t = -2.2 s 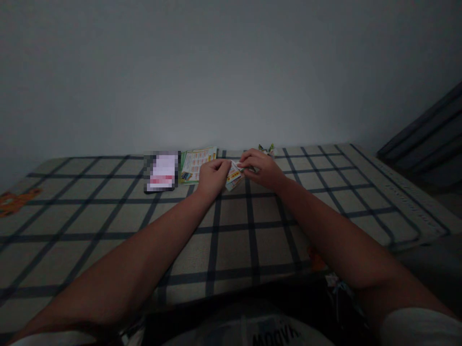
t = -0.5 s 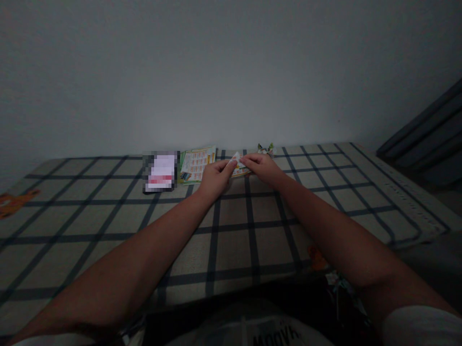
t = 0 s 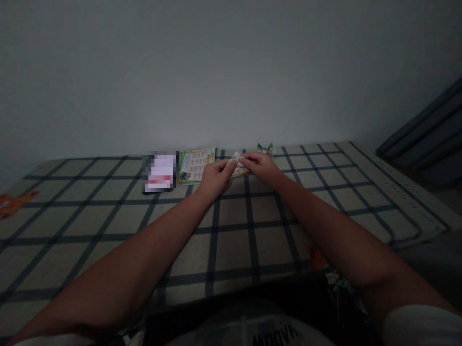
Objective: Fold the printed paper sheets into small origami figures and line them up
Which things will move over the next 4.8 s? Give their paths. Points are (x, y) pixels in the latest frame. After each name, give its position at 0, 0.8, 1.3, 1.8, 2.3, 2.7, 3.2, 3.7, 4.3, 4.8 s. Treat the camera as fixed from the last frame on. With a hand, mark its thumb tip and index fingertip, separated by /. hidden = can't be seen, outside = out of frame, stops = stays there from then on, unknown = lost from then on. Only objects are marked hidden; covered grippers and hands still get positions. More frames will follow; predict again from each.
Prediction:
left hand: (237, 162)/(236, 174) (244, 169)/(241, 178) (243, 167)/(239, 177) (244, 168)/(239, 178) (247, 171)/(235, 183) unknown

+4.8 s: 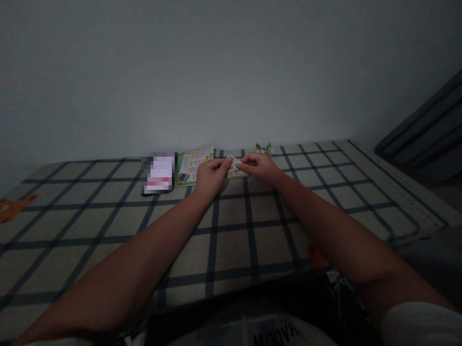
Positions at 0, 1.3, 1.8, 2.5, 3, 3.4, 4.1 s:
right hand: (235, 167)/(239, 168) (239, 168)/(240, 167) (238, 173)/(247, 175) (236, 175)/(248, 177) (234, 173)/(248, 176) (239, 176)/(244, 178) (241, 177)/(245, 178)

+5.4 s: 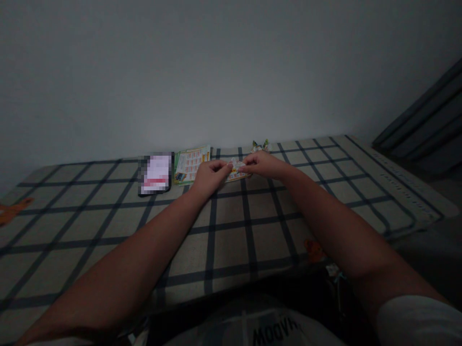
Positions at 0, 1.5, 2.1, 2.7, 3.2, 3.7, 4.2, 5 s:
folded printed paper sheet: (235, 172) (234, 173) (233, 174) (231, 170) (233, 167) (244, 154) (243, 154) (237, 155)
left hand: (234, 165)/(232, 172) (233, 163)/(234, 167) (232, 163)/(233, 167) (226, 157)/(226, 160) (227, 157)/(228, 160) (229, 160)/(230, 162) (232, 159)/(232, 163) (235, 165)/(232, 171)
right hand: (238, 171)/(244, 175) (236, 167)/(240, 172) (236, 166)/(240, 169) (236, 160)/(243, 166) (231, 168)/(234, 167) (241, 155)/(241, 154) (241, 156)/(241, 157) (239, 164)/(242, 168)

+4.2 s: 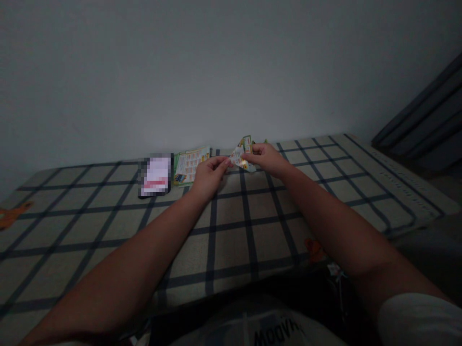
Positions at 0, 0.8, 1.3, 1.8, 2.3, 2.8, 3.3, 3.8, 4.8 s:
folded printed paper sheet: (243, 155) (237, 156) (235, 161) (236, 162) (235, 162) (227, 158) (224, 156) stops
left hand: (231, 160)/(232, 164) (235, 166)/(232, 172) (239, 172)/(233, 179) (238, 166)/(231, 181) (237, 166)/(230, 182) (231, 164)/(222, 178) (228, 162)/(221, 176) (231, 162)/(226, 176) (232, 160)/(230, 169)
right hand: (240, 157)/(240, 158) (238, 164)/(242, 169) (239, 165)/(240, 169) (238, 163)/(242, 169) (238, 164)/(242, 169) (237, 158)/(245, 164) (235, 156)/(241, 160) (232, 161)/(240, 164) (232, 168)/(234, 167)

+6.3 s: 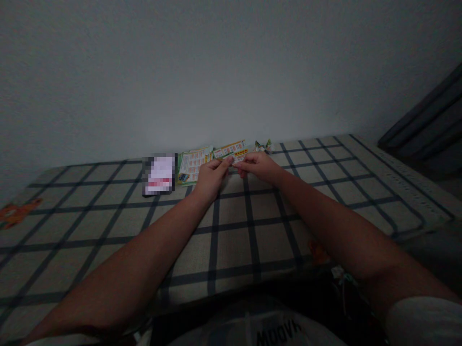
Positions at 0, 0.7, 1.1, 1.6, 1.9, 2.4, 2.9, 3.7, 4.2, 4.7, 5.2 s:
left hand: (232, 157)/(228, 174) (225, 155)/(226, 173) (235, 160)/(230, 175) (236, 163)/(228, 176) (237, 164)/(230, 174) (237, 165)/(234, 170) (237, 164)/(231, 174) (237, 165)/(233, 172) (236, 164)/(232, 174) (235, 164)/(234, 166) (234, 157)/(233, 168)
right hand: (233, 166)/(239, 172) (235, 164)/(241, 170) (235, 166)/(241, 173) (236, 159)/(242, 166) (237, 157)/(245, 162) (238, 158)/(240, 158) (240, 161)/(232, 152) (237, 164)/(236, 162) (239, 162)/(240, 162) (237, 166)/(237, 165) (238, 166)/(235, 167)

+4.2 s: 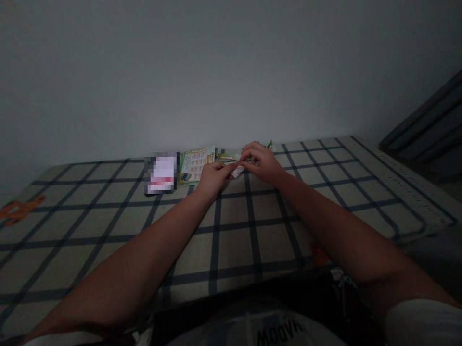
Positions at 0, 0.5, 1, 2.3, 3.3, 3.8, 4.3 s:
left hand: (238, 164)/(234, 174) (237, 165)/(236, 166) (236, 157)/(235, 168) (236, 160)/(234, 164) (228, 153)/(231, 161) (229, 153)/(226, 169) (229, 158)/(228, 153)
right hand: (241, 163)/(241, 163) (239, 166)/(239, 165) (240, 166)/(237, 167) (240, 158)/(241, 159) (244, 153)/(247, 158) (247, 150)/(249, 155) (249, 153)/(246, 149)

